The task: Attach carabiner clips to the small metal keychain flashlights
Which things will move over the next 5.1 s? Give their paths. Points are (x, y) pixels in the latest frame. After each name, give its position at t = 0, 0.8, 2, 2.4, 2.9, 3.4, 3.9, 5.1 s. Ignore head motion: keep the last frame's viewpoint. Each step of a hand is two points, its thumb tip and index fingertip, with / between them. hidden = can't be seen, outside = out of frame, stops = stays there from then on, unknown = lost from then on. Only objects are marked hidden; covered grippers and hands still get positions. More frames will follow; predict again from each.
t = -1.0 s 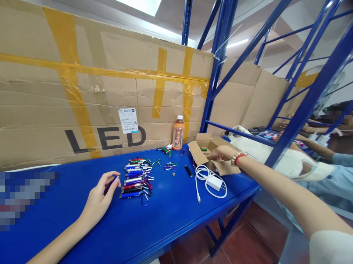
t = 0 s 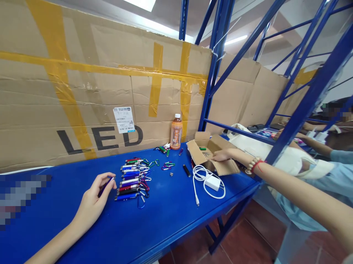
purple-blue mini flashlight: (105, 186) (107, 185) (144, 180) (154, 186) (155, 185) (162, 163) hidden (163, 159)
black mini flashlight: (186, 171) (186, 171) (167, 166) (166, 176) (167, 173) (176, 144) (176, 145) (126, 173)
small open cardboard box: (212, 153) (205, 146) (209, 148) stops
left hand: (115, 182)/(114, 176) (116, 181)/(118, 176) (146, 181)/(149, 180) (157, 186)/(158, 186) (155, 184)/(159, 182) (164, 166)/(166, 161) (172, 157)/(176, 155) (125, 171)/(133, 169)
right hand: (206, 161)/(216, 162) (205, 153)/(195, 144) (161, 171)/(160, 170) (164, 185)/(159, 182) (164, 181)/(160, 178) (176, 142)/(173, 146) (176, 142)/(173, 145) (153, 184)/(155, 185)

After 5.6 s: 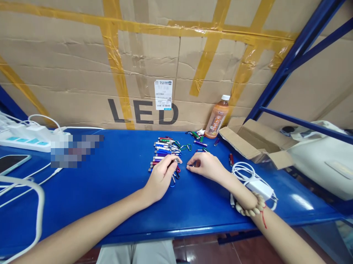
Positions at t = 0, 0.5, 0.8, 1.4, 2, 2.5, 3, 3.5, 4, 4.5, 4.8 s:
black mini flashlight: (175, 161) (175, 164) (174, 165) (169, 161) (169, 161) (168, 160) (175, 161) (175, 163) (173, 159) (175, 163) (175, 161)
left hand: (176, 162)/(181, 163) (179, 163)/(183, 165) (179, 164)/(183, 168) (179, 162)/(170, 160) (176, 153)/(174, 152) (173, 153)/(175, 149) (176, 162)/(180, 164) (175, 163)/(182, 162) (173, 160)/(179, 160) (177, 164)/(181, 165) (176, 163)/(182, 163)
right hand: (189, 167)/(188, 168) (185, 158)/(185, 158) (183, 164)/(183, 165) (186, 158)/(185, 159) (184, 162)/(183, 162) (183, 160)/(182, 161) (185, 159)/(182, 159) (183, 168)/(179, 164) (193, 173)/(191, 163) (193, 171)/(192, 170) (192, 170)/(190, 168)

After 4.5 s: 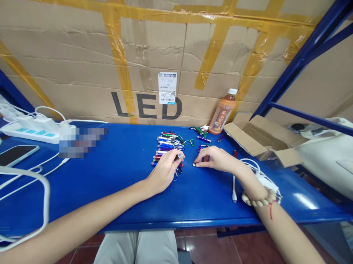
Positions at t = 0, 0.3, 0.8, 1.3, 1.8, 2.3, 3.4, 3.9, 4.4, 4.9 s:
small metal end cap with ring: hidden hidden hidden hidden hidden hidden hidden (212, 161) (200, 160) (186, 158)
left hand: (179, 158)/(184, 160) (179, 157)/(184, 158) (176, 154)/(181, 152) (177, 154)/(181, 151) (180, 158)/(186, 155) (176, 153)/(180, 155) (179, 156)/(182, 155) (178, 155)/(180, 154) (183, 159)/(184, 155) (182, 160)/(186, 157)
right hand: (196, 165)/(194, 164) (194, 164)/(193, 163) (196, 163)/(190, 159) (190, 151)/(189, 149) (184, 161)/(183, 161) (190, 163)/(190, 162) (186, 156)/(183, 154) (204, 149)/(208, 149) (190, 155)/(191, 153) (185, 160)/(185, 151)

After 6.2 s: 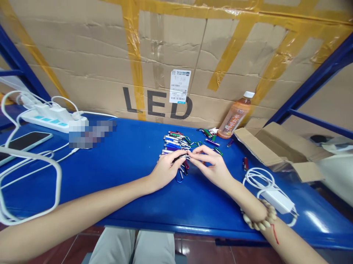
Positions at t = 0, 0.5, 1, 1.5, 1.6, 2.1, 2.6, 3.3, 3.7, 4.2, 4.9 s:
black mini flashlight: (181, 156) (179, 158) (182, 163) (183, 160) (184, 160) (184, 159) (183, 165) (182, 156) (183, 160) (176, 151) (170, 145)
small metal end cap with ring: (189, 155) (187, 158) (189, 165) (189, 161) (190, 160) (191, 159) (191, 166) (189, 156) (190, 160) (184, 158) (205, 142)
left hand: (185, 157)/(190, 153) (186, 159)/(191, 158) (185, 164)/(188, 167) (184, 161)/(183, 166) (184, 161)/(186, 162) (187, 159)/(192, 159) (186, 166)/(184, 170) (184, 157)/(189, 154) (186, 160)/(190, 160) (181, 152)/(182, 153) (177, 145)/(177, 143)
right hand: (191, 160)/(184, 156) (197, 158)/(187, 159) (193, 165)/(193, 169) (188, 163)/(195, 169) (189, 161)/(195, 168) (193, 162)/(192, 160) (188, 168)/(197, 171) (191, 159)/(191, 155) (191, 163)/(193, 163) (186, 162)/(185, 160) (207, 143)/(205, 144)

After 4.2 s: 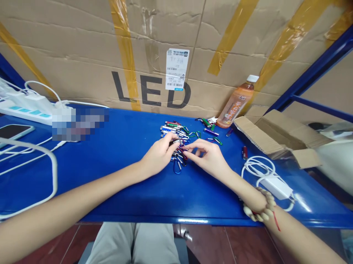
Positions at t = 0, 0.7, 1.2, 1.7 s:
black mini flashlight: (173, 142) (167, 136) (172, 146) (169, 146)
small metal end cap with ring: (183, 150) (205, 132) hidden hidden
left hand: (179, 143)/(180, 144) (174, 136)/(174, 133) (183, 146)/(182, 144) (182, 144)/(185, 141)
right hand: (184, 153)/(183, 151) (207, 132)/(204, 134) (199, 152)/(197, 145) (168, 158)/(166, 150)

